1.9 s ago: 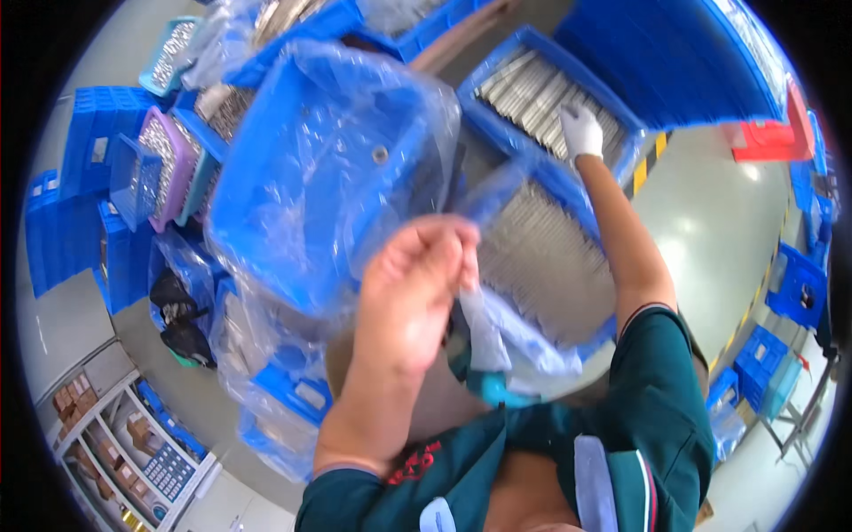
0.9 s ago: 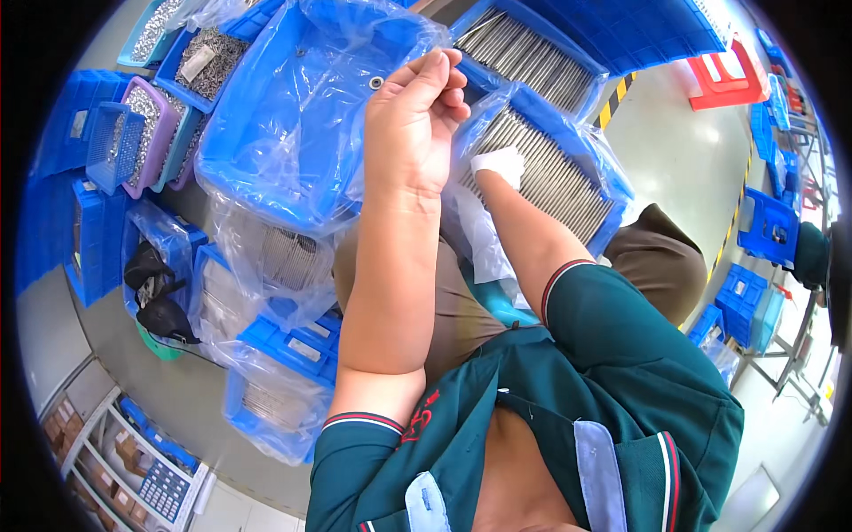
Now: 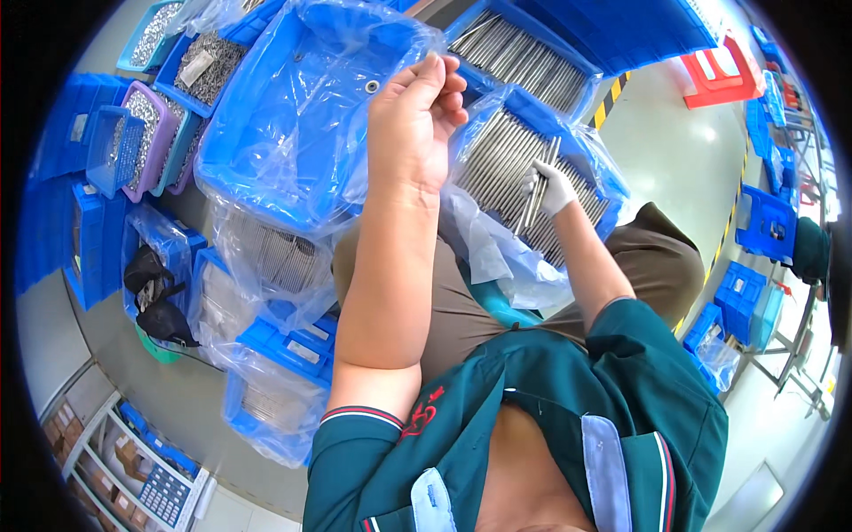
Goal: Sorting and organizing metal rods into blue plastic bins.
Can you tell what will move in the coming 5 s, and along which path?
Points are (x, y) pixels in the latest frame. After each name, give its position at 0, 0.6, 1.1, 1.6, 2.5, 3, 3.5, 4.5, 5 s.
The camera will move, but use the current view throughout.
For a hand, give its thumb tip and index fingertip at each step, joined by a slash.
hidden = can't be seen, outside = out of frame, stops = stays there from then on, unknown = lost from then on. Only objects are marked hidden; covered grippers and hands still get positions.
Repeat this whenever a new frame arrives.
bunch of metal rods: (538, 186) (663, 164) (627, 148) (605, 165) (604, 196) (596, 199) (621, 171) (687, 168) (656, 154)
left hand: (434, 59)/(451, 63) (558, 109)/(575, 127) (540, 91)/(550, 103) (524, 90)/(535, 95) (597, 136)/(595, 145) (600, 128)/(590, 144) (627, 166)/(622, 160) (574, 122)/(599, 144) (553, 141)/(556, 129)
right hand: (535, 161)/(537, 169) (662, 140)/(645, 152) (634, 186)/(607, 195) (609, 199)/(601, 202) (617, 221)/(598, 232) (613, 220)/(594, 231) (618, 189)/(605, 204) (674, 161)/(660, 166) (627, 186)/(624, 178)

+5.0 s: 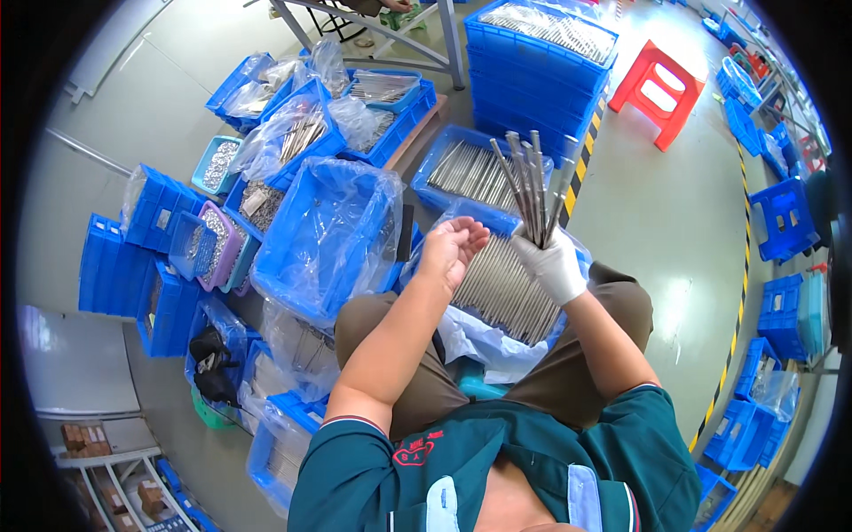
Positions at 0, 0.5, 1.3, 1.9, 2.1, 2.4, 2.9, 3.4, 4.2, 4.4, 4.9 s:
bunch of metal rods: (534, 202) (493, 230) (492, 235) (501, 220) (500, 225) (491, 232) (493, 233) (477, 248) stops
left hand: (466, 230)/(468, 220) (414, 203)/(416, 192) (415, 210)/(423, 198) (437, 212)/(444, 214) (412, 199)/(417, 198) (433, 207)/(437, 204) (444, 218)/(444, 214) (423, 205)/(428, 207) (420, 213)/(427, 213) (419, 217)/(425, 214) (407, 209)/(411, 209)
right hand: (513, 240)/(518, 235) (506, 261)/(511, 266) (506, 266)/(515, 262) (510, 250)/(517, 253) (512, 254)/(523, 252) (506, 259)/(518, 255) (505, 260)/(519, 255) (498, 268)/(504, 268) unknown

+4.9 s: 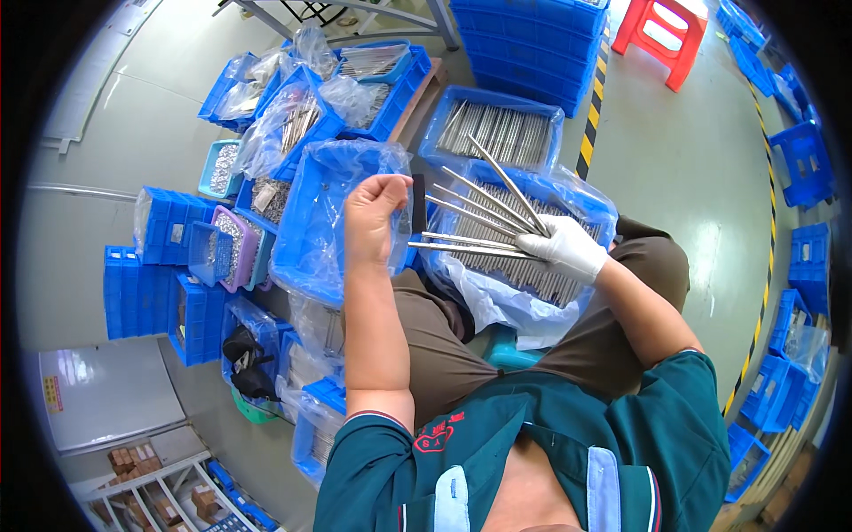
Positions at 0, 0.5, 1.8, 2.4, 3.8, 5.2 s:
bunch of metal rods: (490, 218) (488, 224) (487, 239) (478, 258) (478, 129) (471, 135)
left hand: (409, 182)/(414, 181) (431, 190)/(435, 188) (450, 206)/(449, 202) (431, 193)/(434, 191) (357, 181)/(377, 183) (353, 174)/(373, 182)
right hand: (517, 240)/(519, 244) (516, 243)/(516, 241) (509, 253)/(512, 245) (505, 270)/(513, 270) (473, 139)/(473, 142) (462, 130)/(473, 123)

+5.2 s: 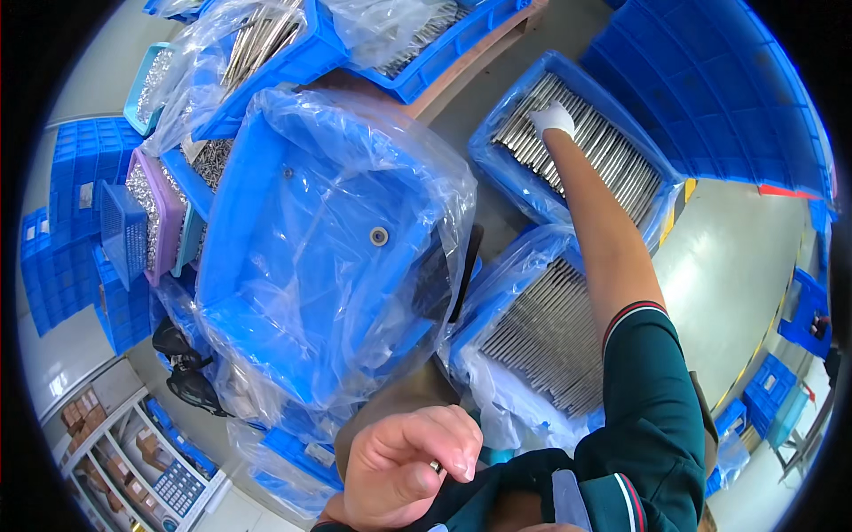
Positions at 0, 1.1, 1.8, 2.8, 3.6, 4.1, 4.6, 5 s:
bunch of metal rods: hidden hidden hidden (610, 336) (695, 520) (702, 463) (667, 443) (626, 479)
single metal rod: hidden hidden hidden hidden hidden hidden (697, 435) (664, 467)
left hand: (423, 483)/(460, 468) (463, 425)/(485, 398) (619, 475)/(621, 454) (506, 462)/(528, 432) (588, 384)/(620, 400) (582, 411)/(596, 423) (584, 414)/(596, 414) (618, 485)/(635, 459)
right hand: (531, 112)/(548, 105) (596, 355)/(601, 352) (624, 361)/(628, 368) (606, 348)/(607, 347) (661, 530)/(648, 517) (650, 483)/(643, 473) (651, 466)/(637, 458) (634, 491)/(616, 483)

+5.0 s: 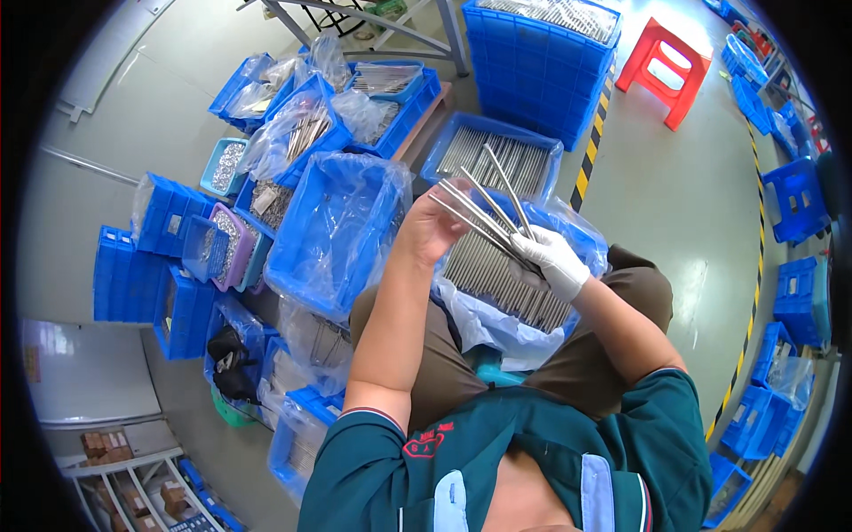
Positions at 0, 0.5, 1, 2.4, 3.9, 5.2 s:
bunch of metal rods: (494, 218) (487, 241) (526, 194) (506, 216) (507, 209) (503, 217)
single metal rod: (511, 197) (494, 219) (425, 182) hidden hidden hidden
left hand: (449, 184)/(466, 184) (468, 190)/(482, 205) (406, 174)/(413, 180) (437, 196)/(439, 188) (462, 205)/(465, 203) (441, 198)/(445, 205)
right hand: (516, 232)/(515, 250) (510, 251)/(503, 269) (532, 238)/(522, 259) (508, 250)/(512, 252) (511, 242)/(518, 245) (517, 244)/(528, 238)

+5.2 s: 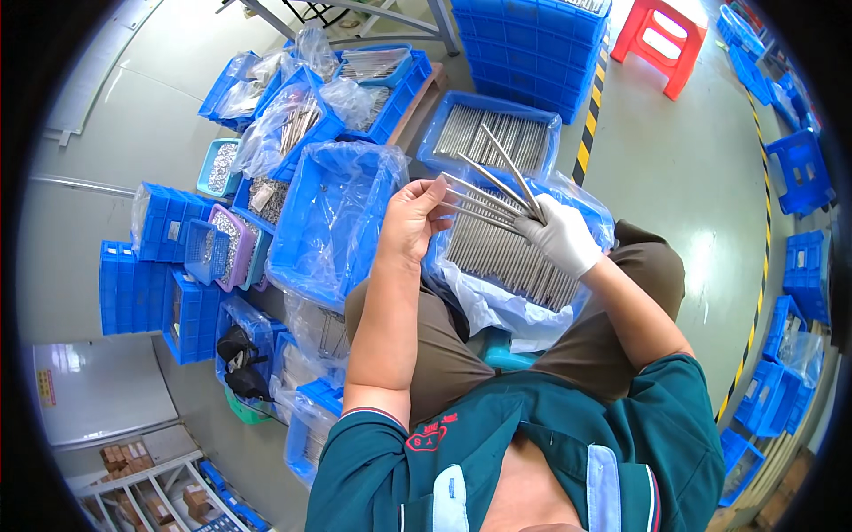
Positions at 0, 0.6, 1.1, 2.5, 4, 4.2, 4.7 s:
bunch of metal rods: (503, 194) (503, 195) (495, 205) (497, 202) (482, 234) (480, 242) (480, 241)
left hand: (437, 179)/(441, 186) (463, 193)/(459, 196) (428, 180)/(432, 187) (438, 179)/(449, 184) (425, 176)/(431, 178) (430, 181)/(437, 183) (432, 186)/(437, 186)
right hand: (519, 221)/(530, 215) (518, 221)/(529, 213) (515, 227)/(526, 223) (516, 224)/(526, 217) (509, 248)/(520, 244) (507, 255)/(518, 248) (509, 256)/(520, 248)

